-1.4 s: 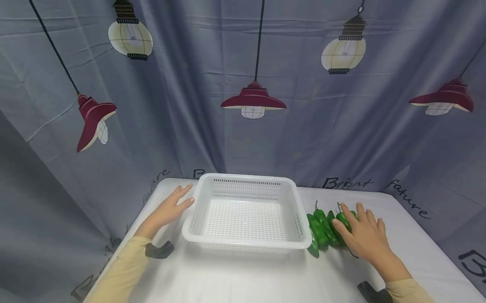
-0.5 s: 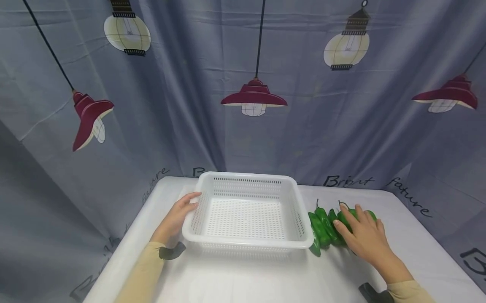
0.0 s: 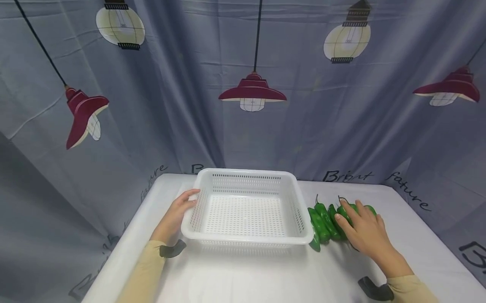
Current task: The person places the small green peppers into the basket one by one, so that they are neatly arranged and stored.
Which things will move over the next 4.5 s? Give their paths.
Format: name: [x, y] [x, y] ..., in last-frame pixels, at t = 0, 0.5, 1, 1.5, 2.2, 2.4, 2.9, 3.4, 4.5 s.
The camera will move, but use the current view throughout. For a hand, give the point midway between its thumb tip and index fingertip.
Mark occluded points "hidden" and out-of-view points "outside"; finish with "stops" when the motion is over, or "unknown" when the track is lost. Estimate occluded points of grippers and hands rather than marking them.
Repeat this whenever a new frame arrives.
small stemless green pepper: [370, 212] [370, 212] [370, 212] [370, 212] [370, 220] [370, 221] [370, 221] [369, 220] [355, 204]
right hand: [345, 209] [349, 209] [369, 197] [386, 196] [379, 208] [379, 209] [379, 212] [378, 214] [368, 197]

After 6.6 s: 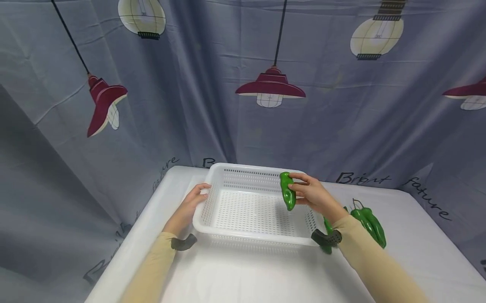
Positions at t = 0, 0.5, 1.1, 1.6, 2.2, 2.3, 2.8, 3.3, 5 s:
small stemless green pepper: [288, 191] [259, 191] [239, 194] [232, 197] [229, 200] [229, 201] [224, 205] stops
right hand: [294, 180] [265, 181] [245, 185] [237, 188] [235, 191] [235, 191] [232, 194] [231, 193] [392, 203]

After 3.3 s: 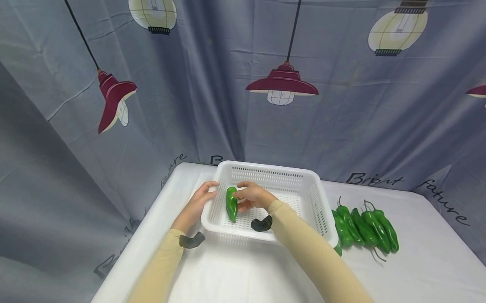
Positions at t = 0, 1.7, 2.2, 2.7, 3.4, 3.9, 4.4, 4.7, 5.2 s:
plump green pepper with long stem: [388, 230] [388, 230] [388, 230] [388, 230] [388, 230] [392, 228] [395, 225] [389, 215] [365, 201]
right hand: [239, 192] [407, 207] [413, 219] [404, 225] [395, 227] unknown

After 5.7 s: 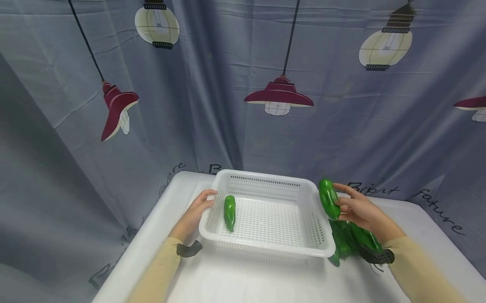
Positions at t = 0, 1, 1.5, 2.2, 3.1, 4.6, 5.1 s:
plump green pepper with long stem: [330, 199] [273, 201] [255, 205] [246, 208] [238, 212] stops
right hand: [340, 193] [282, 195] [263, 200] [254, 203] [249, 204] [341, 188] [399, 210]

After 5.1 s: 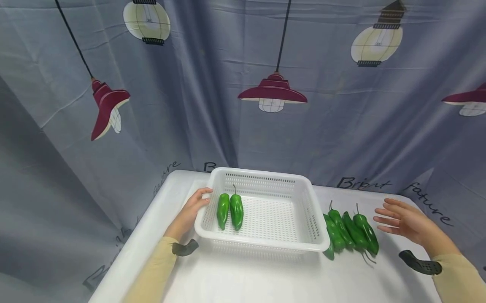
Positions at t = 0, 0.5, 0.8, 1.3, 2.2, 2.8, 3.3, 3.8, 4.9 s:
green pepper with curved stem: [367, 232] [367, 232] [367, 232] [367, 232] [366, 233] [368, 232] [372, 227] [371, 217] [321, 191]
right hand: [391, 204] [400, 215] [394, 219] [381, 224] [371, 226] [378, 225] [384, 219] [384, 208] [330, 180]

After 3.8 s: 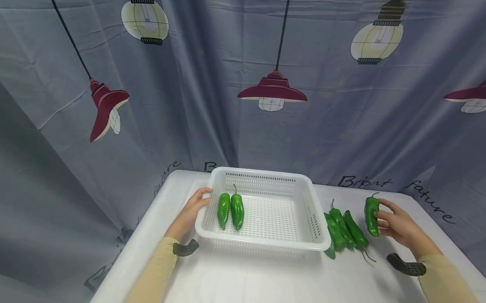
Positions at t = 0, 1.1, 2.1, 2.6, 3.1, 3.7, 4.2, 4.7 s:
green pepper with curved stem: [372, 215] [322, 190] [279, 191] [269, 196] [261, 202] [256, 203] [253, 209] [248, 214]
right hand: [386, 207] [331, 179] [286, 180] [275, 186] [266, 192] [261, 195] [257, 201] [258, 203]

